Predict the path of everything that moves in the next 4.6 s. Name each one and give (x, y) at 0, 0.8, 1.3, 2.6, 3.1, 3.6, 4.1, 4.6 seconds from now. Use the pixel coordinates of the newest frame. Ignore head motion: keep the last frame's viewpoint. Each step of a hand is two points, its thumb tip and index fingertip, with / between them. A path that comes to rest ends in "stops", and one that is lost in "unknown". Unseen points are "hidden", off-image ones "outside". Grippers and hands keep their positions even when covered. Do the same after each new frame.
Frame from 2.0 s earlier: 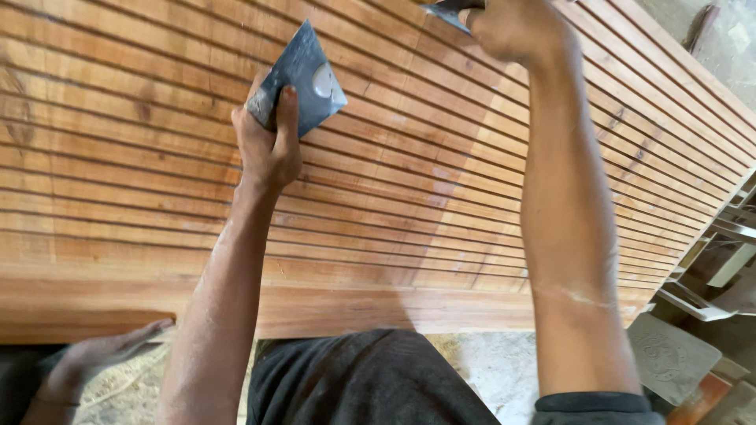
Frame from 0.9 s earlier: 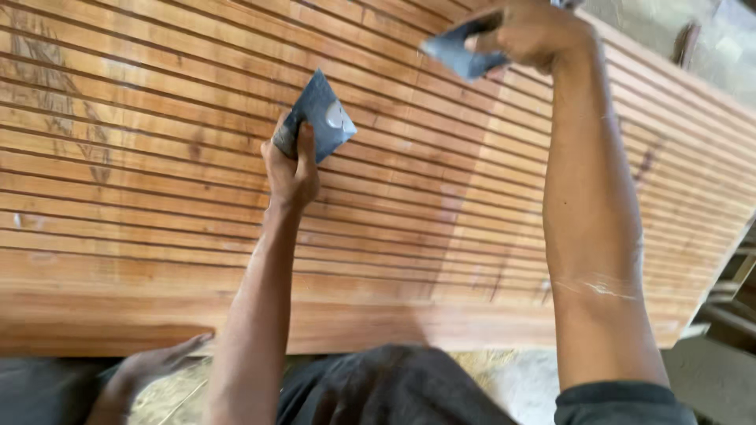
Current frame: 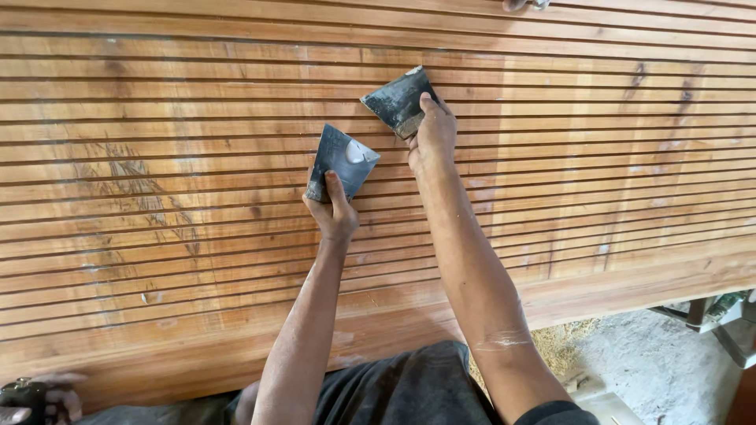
metal putty scraper with blob of filler: (341, 164) (340, 165) (342, 163) (344, 162) (347, 164) (346, 162) (375, 195) (357, 181)
dark metal putty scraper: (400, 102) (394, 78) (419, 54) (481, 43) (475, 112) (425, 78) (439, 203) (429, 209)
left hand: (333, 167)/(342, 171) (331, 169)/(341, 175) (334, 167)/(343, 173) (336, 168)/(342, 166) (339, 171)/(346, 172) (333, 159)/(346, 158) (367, 181)/(373, 185) (343, 177)/(356, 173)
right hand: (428, 90)/(421, 82) (419, 69)/(414, 66) (451, 31)/(441, 36) (515, 4)/outside (474, 95)/(473, 91) (426, 73)/(411, 58) (448, 228)/(413, 217) (440, 230)/(426, 210)

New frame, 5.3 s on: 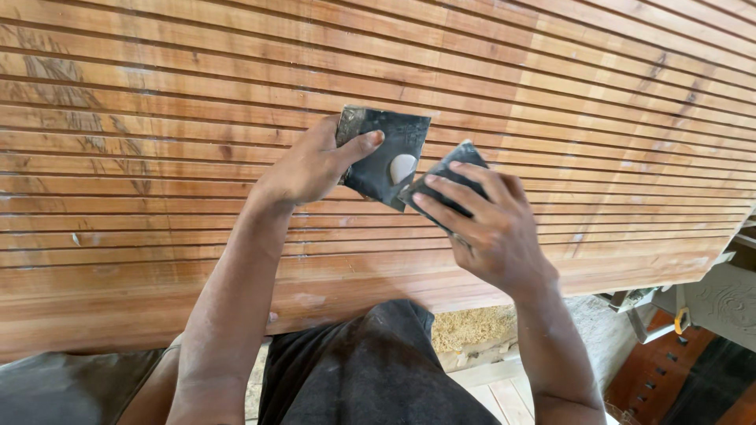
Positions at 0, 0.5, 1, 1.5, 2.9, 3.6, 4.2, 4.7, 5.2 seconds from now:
metal putty scraper with blob of filler: (383, 153) (306, 88) (309, 88) (307, 90) (307, 87) (309, 94) (309, 87) stops
dark metal putty scraper: (449, 187) (426, 98) (410, 67) (449, 69) (470, 31) (455, 31) (466, 27) (485, 24) (440, 76)
left hand: (377, 138)/(375, 144) (297, 93)/(304, 91) (300, 87)/(304, 76) (299, 87)/(303, 74) (297, 93)/(302, 82) (298, 94)/(302, 84) (298, 93)/(304, 92) (297, 92)/(302, 83) (298, 94)/(302, 83)
right hand: (439, 213)/(416, 202) (454, 95)/(445, 86) (443, 74)/(439, 66) (478, 78)/(475, 60) (489, 42)/(462, 27) (486, 32)/(449, 17) (492, 36)/(458, 22) (503, 41)/(478, 16) (473, 72)/(461, 61)

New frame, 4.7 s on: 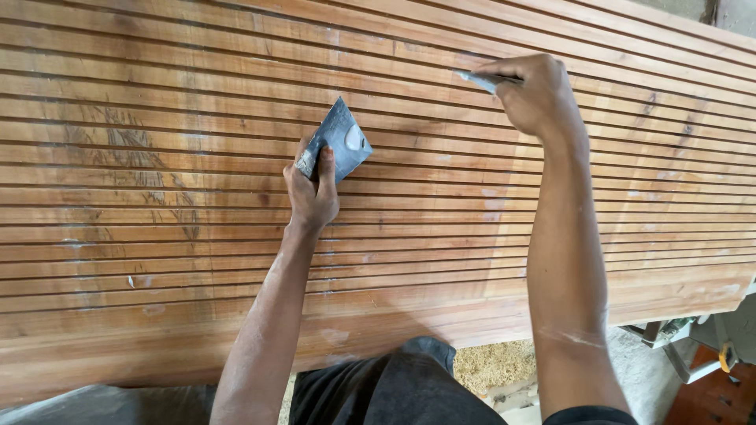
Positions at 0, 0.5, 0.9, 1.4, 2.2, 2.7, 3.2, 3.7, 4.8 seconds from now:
metal putty scraper with blob of filler: (335, 142) (335, 141) (335, 137) (341, 144) (337, 147) (337, 143) (337, 145) (281, 169) (275, 166)
dark metal putty scraper: (486, 81) (449, 124) (422, 95) (424, 94) (425, 105) (423, 86) (481, 178) (476, 134) (471, 129)
left hand: (326, 146)/(330, 138) (327, 148)/(330, 138) (327, 145)/(333, 144) (330, 146)/(335, 142) (331, 145)/(338, 138) (327, 144)/(336, 149) (325, 146)/(337, 141) (270, 176)/(276, 173) (264, 170)/(277, 157)
right hand: (503, 94)/(479, 75) (479, 120)/(467, 110) (454, 103)/(446, 95) (457, 91)/(452, 77) (455, 106)/(441, 101) (460, 74)/(450, 75) (508, 178)/(501, 151) (483, 151)/(472, 129) (474, 133)/(467, 115)

